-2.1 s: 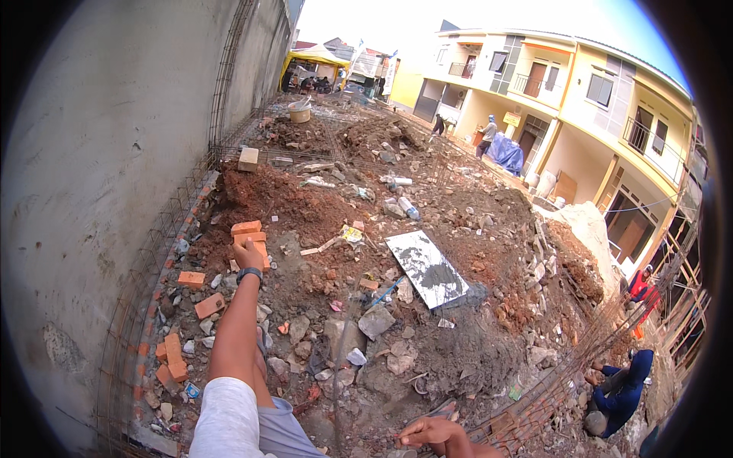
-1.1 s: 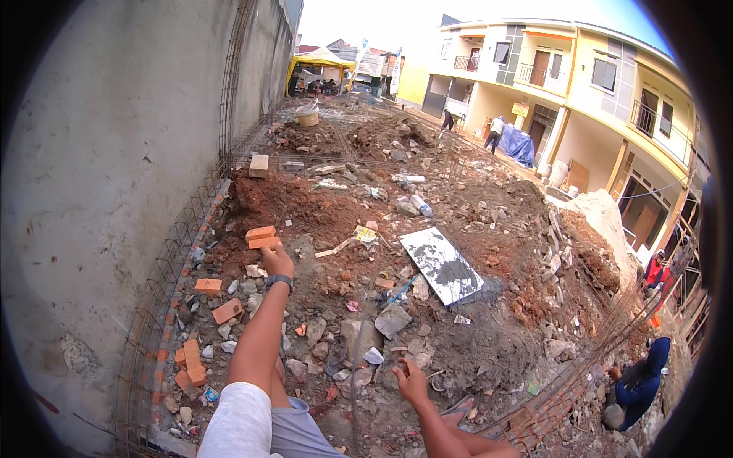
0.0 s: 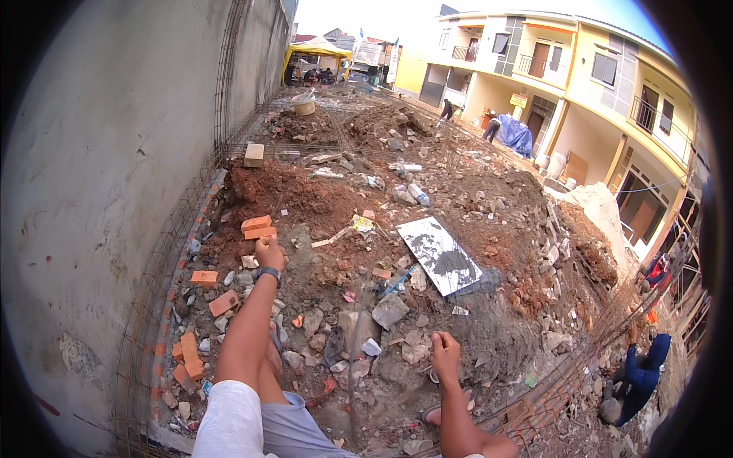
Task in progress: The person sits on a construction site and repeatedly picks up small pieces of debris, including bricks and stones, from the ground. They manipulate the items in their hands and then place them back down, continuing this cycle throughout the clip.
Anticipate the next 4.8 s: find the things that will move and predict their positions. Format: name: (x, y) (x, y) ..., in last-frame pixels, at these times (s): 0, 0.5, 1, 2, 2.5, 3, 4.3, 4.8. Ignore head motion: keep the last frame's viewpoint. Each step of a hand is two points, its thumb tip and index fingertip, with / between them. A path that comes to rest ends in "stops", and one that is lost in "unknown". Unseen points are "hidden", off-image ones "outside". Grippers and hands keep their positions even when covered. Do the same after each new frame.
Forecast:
bundle of thin dark tie wire: (350, 366) (357, 365) (358, 360) (342, 369) (362, 359) (360, 353) (359, 349) (356, 348)
left hand: (271, 233)/(272, 240) (276, 233)/(280, 239) (271, 235)/(274, 245) (250, 233)/(259, 242) (266, 235)/(269, 246) (242, 224)/(246, 227) (241, 232)/(245, 241) (229, 232)/(231, 245)
right hand: (429, 340)/(425, 342) (432, 350)/(434, 348) (415, 369)/(418, 370) (442, 373)/(435, 377) (423, 401)/(417, 404) (422, 381)/(416, 390) (424, 380)/(417, 387) (418, 375)/(421, 377)

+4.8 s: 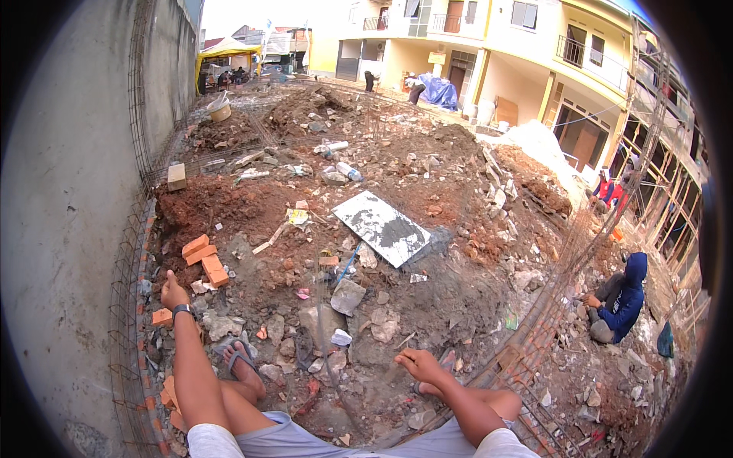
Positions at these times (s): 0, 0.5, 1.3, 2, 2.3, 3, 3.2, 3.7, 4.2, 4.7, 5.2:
bundle of thin dark tie wire: (324, 349) (326, 354) (319, 362) (331, 355) (331, 345) (344, 342) (353, 323) (374, 315) (334, 386) (340, 377) (336, 364)
left hand: (170, 268)/(176, 280) (156, 275)/(180, 270) (211, 264)/(218, 263) (203, 262)/(211, 259) (205, 267)/(217, 270) (294, 261)/(303, 267) (324, 223)/(328, 231) (356, 317)/(343, 307) (343, 387)/(322, 379) (346, 375)/(344, 382) (338, 365)/(337, 367)
right hand: (395, 359)/(399, 360) (382, 367)/(382, 365) (355, 387)/(350, 382) (390, 394)/(388, 395) (384, 389)/(380, 388) (386, 384)/(380, 388) (392, 369)/(387, 371) (456, 257)/(465, 257) (355, 398)/(359, 399) (351, 389)/(353, 387) (345, 376)/(345, 379)

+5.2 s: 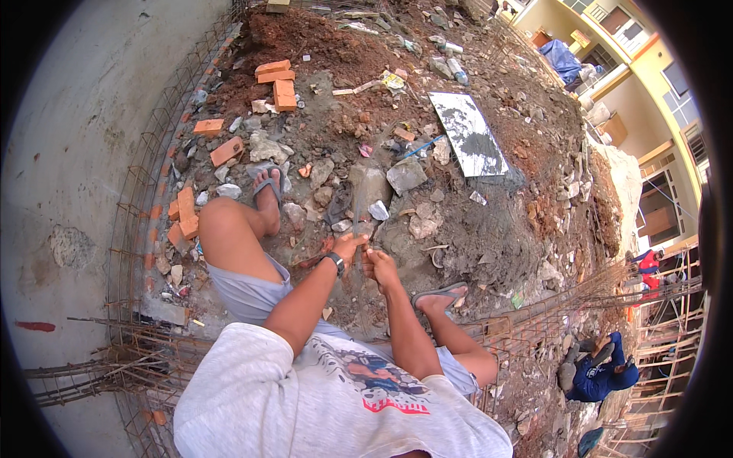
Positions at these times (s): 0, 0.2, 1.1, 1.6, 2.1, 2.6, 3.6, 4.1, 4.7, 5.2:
bundle of thin dark tie wire: (365, 235) (365, 235) (353, 221) (371, 234) (389, 233) (381, 233) (387, 267) (431, 205) (369, 255) (367, 245)
left hand: (367, 237)/(364, 238) (369, 231)/(366, 231) (349, 217)/(347, 213) (369, 232)/(368, 235) (390, 239)/(390, 243) (369, 258)/(372, 262) (366, 270)/(339, 258) (414, 227)/(436, 202) (361, 264)/(367, 258) (360, 253)/(361, 250)
right hand: (368, 251)/(365, 254) (369, 247)/(367, 251) (356, 230)/(356, 237) (377, 240)/(372, 245) (401, 240)/(396, 245) (404, 213)/(397, 215) (568, 363)/(557, 367) (434, 195)/(426, 204) (364, 264)/(361, 270) (368, 255)/(366, 255)

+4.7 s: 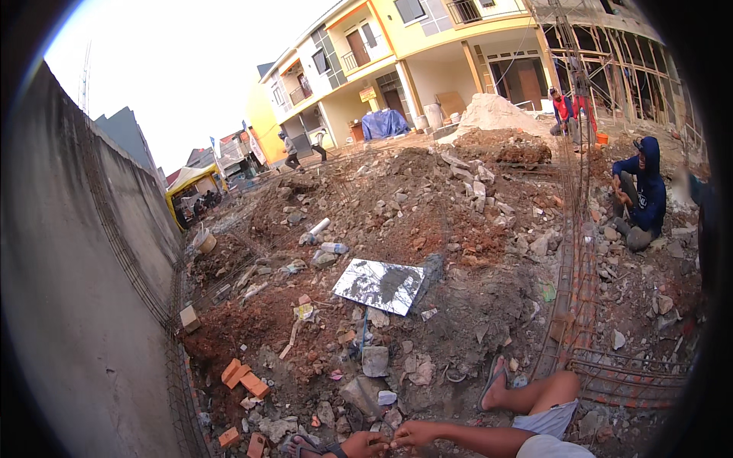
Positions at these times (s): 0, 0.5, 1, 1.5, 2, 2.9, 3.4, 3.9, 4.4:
bundle of thin dark tie wire: (389, 437) (381, 434) (380, 416) (375, 413) (376, 413) (370, 415) (359, 394) (359, 399) (358, 404)
left hand: (388, 448)/(390, 441) (380, 444)/(381, 440) (374, 425)/(374, 418) (367, 426)/(367, 421) (372, 425)/(374, 422) (363, 427)/(365, 426) (350, 398)/(349, 396) (351, 405)/(349, 403) (358, 410)/(356, 407)
right hand: (393, 445)/(399, 448) (387, 439)/(388, 439) (391, 420)/(388, 419) (386, 414)/(391, 418) (381, 414)/(386, 414) (378, 426)/(377, 420) (376, 392)/(372, 371) (371, 400)/(380, 407) (380, 407)/(377, 404)

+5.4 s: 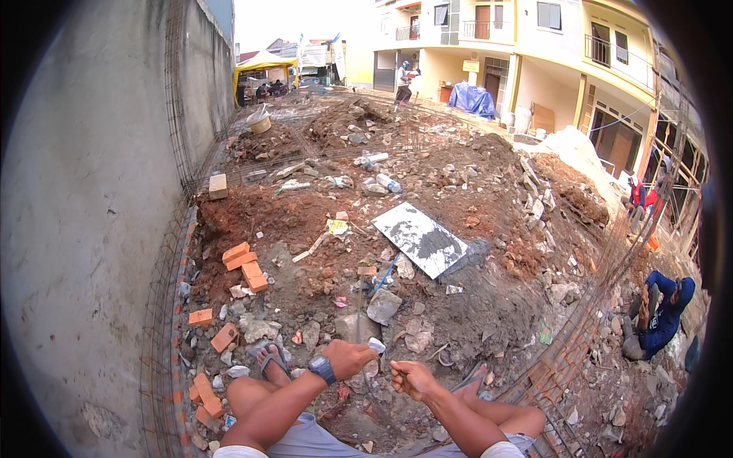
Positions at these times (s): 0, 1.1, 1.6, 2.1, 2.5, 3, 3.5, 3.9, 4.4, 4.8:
bundle of thin dark tie wire: (378, 357) (382, 360) (381, 359) (377, 365) (371, 365) (371, 364) (370, 370) (372, 368) (360, 321) (374, 368)
left hand: (369, 358)/(373, 355) (370, 362)/(370, 359) (371, 360)/(372, 355) (369, 363)/(369, 360) (366, 365)/(365, 361) (367, 371)/(369, 367) (362, 385)/(368, 381) (371, 380)/(360, 371) (353, 301)/(344, 292) (373, 352)/(370, 349)
right hand: (393, 364)/(392, 373) (394, 370)/(396, 379) (396, 367)/(401, 373) (393, 377)/(398, 372) (388, 376)/(390, 379) (390, 387)/(387, 391) (380, 384)/(382, 387) (382, 383)/(385, 383) (363, 342)/(368, 342) (389, 374)/(384, 382)

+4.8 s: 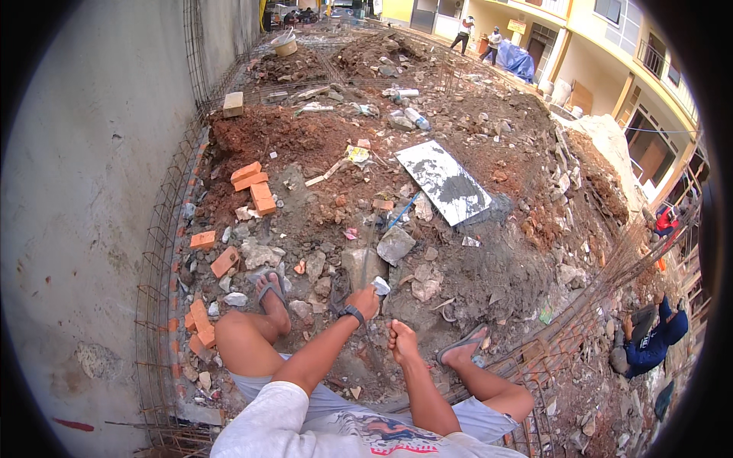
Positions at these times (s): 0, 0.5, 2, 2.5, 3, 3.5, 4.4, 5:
bundle of thin dark tie wire: (373, 311) (364, 310) (370, 306) (376, 285) (372, 282) (368, 288) (371, 295) (370, 289)
left hand: (375, 294)/(373, 290) (365, 290)/(364, 289) (360, 259)/(359, 254) (343, 253)/(339, 249) (325, 241)/(321, 231) (307, 217)/(301, 211) (317, 223)/(311, 217) (302, 230)/(294, 219)
right hand: (389, 322)/(381, 329) (379, 321)/(376, 329) (395, 354)/(390, 360) (429, 303)/(418, 309) (413, 305)/(413, 311) (376, 334)/(380, 332) (384, 354)/(386, 353) (417, 329)/(410, 337)

